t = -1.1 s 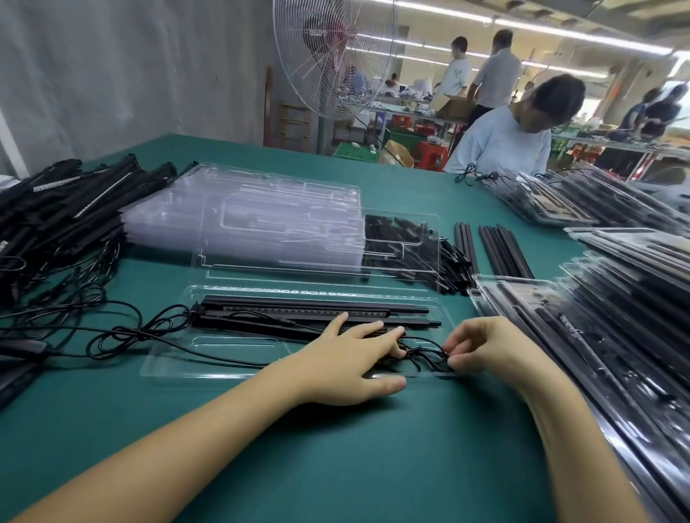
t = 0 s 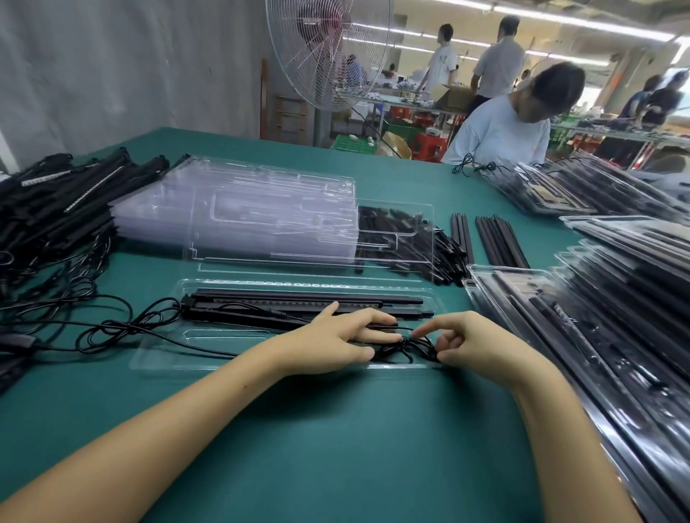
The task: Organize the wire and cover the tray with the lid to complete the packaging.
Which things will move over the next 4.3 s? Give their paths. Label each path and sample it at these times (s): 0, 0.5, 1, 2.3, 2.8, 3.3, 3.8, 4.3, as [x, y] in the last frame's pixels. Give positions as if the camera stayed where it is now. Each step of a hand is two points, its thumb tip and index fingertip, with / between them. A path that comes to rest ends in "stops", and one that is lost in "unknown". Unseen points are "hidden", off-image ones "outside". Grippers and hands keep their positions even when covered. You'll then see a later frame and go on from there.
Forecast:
black cable with inline switch: [408, 348] [413, 345] [412, 344] [430, 348] [427, 349] [423, 349] [426, 352] [415, 346]
left hand: [368, 352]/[397, 326] [393, 380]/[416, 346] [394, 386]/[419, 338] [469, 470]/[468, 426] unknown
right hand: [447, 356]/[411, 346] [435, 358]/[428, 339] [419, 362]/[424, 345] [55, 339]/[80, 301] unknown

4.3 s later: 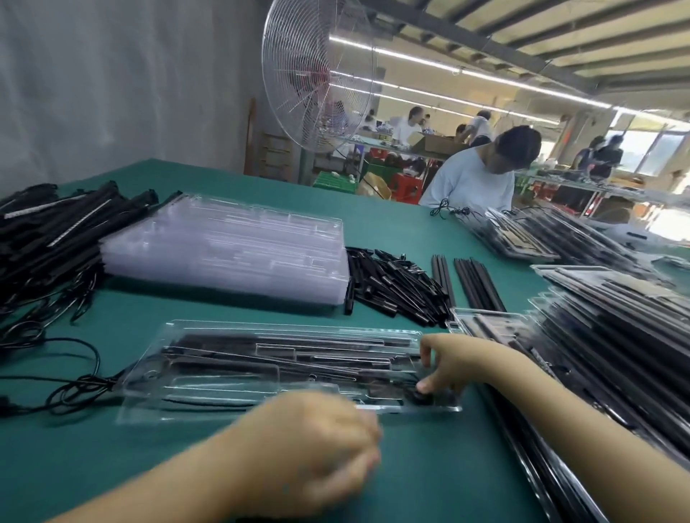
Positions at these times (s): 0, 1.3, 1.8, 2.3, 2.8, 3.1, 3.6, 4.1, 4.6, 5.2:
clear plastic clamshell tray with black lamp parts: [296, 372] [240, 351] [235, 348] [280, 337] [290, 338] [298, 334] [296, 325] [300, 317] [309, 324] [359, 319]
black cable with inline switch: [404, 390] [347, 363] [344, 362] [382, 347] [376, 359] [385, 350] [384, 330] [388, 321] [388, 339] [424, 332]
left hand: [379, 447]/[385, 456] [247, 336]/[261, 298] [242, 312]/[256, 289] [282, 368]/[301, 392] [299, 337]/[281, 329] [320, 338]/[315, 339] [314, 329]/[313, 333] [310, 324]/[309, 327] [325, 334]/[318, 337] [303, 308]/[316, 334]
right hand: [416, 390]/[423, 367] [389, 373]/[385, 369] [390, 372]/[384, 370] [418, 354]/[419, 350] [427, 359]/[426, 357] [433, 355]/[430, 354] [426, 333]/[424, 324] [421, 315]/[421, 312] [424, 324]/[426, 323] [430, 319]/[427, 324]

